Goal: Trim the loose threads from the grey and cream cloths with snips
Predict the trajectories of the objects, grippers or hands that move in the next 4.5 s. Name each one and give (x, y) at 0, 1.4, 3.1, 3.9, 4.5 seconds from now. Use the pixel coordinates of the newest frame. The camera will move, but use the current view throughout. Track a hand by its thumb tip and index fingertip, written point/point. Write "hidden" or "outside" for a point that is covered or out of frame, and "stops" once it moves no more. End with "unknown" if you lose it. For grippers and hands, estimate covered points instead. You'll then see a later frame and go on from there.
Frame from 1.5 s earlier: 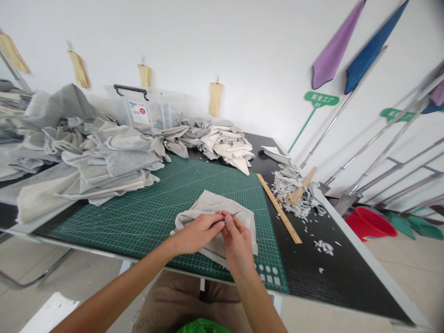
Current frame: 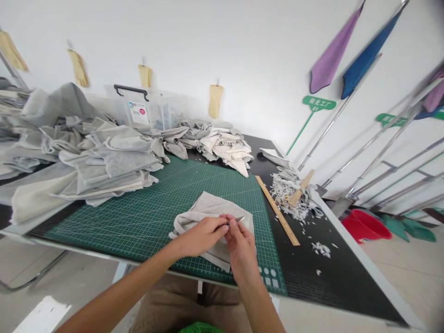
grey cloth: (214, 227) (214, 227) (222, 199) (116, 149) (116, 149)
blue thread snips: (230, 222) (223, 224) (141, 212) (147, 209) (148, 211)
left hand: (229, 226)/(230, 236) (225, 225)/(226, 237) (146, 210)/(151, 203) (145, 212)/(153, 207) (149, 213)/(154, 206)
right hand: (232, 220)/(228, 216) (229, 219)/(224, 216) (216, 187)/(213, 189) (120, 114)/(118, 107) (212, 159)/(211, 159)

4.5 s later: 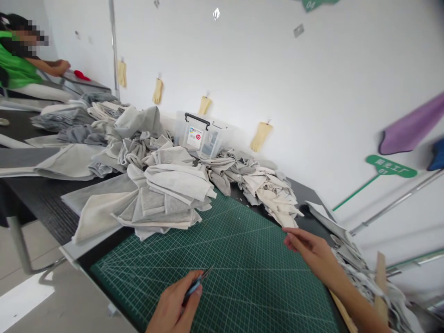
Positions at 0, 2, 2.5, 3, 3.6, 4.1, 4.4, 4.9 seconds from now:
cream cloth: (279, 203) (277, 206) (279, 203) (315, 210) (275, 296) (290, 321) stops
blue thread snips: (197, 283) hidden hidden (199, 286) (199, 291) (254, 296) (267, 297) (286, 297)
right hand: (286, 234)/(279, 228) (275, 204)/(280, 194) (285, 196)/(285, 195) (339, 187)/(339, 194) (302, 244)/(293, 233) (345, 320)/(334, 300) (311, 305)/(296, 286) (313, 290)/(301, 273)

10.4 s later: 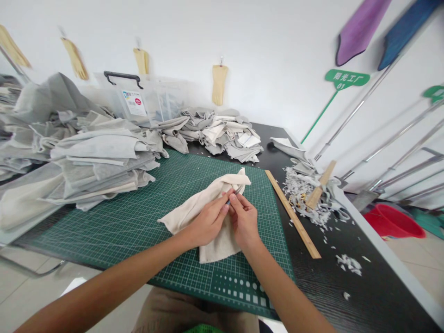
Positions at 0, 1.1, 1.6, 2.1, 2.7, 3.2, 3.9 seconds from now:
blue thread snips: (228, 202) (229, 202) (230, 202) (229, 201) (229, 202) (220, 197) hidden
left hand: (230, 206)/(237, 189) (230, 208)/(238, 190) (231, 208)/(238, 190) (230, 208)/(237, 190) (230, 207)/(238, 190) (224, 204)/(231, 188) (220, 186)/(228, 179)
right hand: (232, 197)/(231, 191) (232, 197)/(232, 191) (232, 196)/(232, 190) (232, 197)/(231, 191) (232, 196)/(231, 190) (225, 191)/(224, 187) (220, 178)/(220, 177)

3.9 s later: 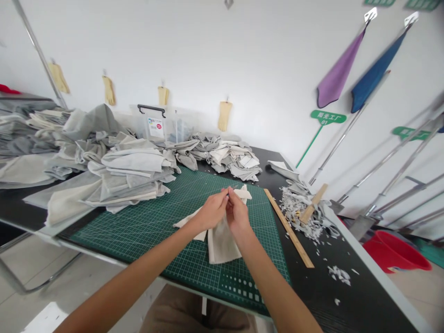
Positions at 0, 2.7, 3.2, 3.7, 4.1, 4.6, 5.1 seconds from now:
cream cloth: (218, 225) hidden (136, 167) stops
blue thread snips: hidden (166, 218) (164, 218) (180, 215) (220, 190) stops
left hand: (230, 195)/(236, 191) (159, 233)/(162, 216) (160, 234)/(160, 215) (175, 224)/(178, 211) (217, 193)/(220, 187) stops

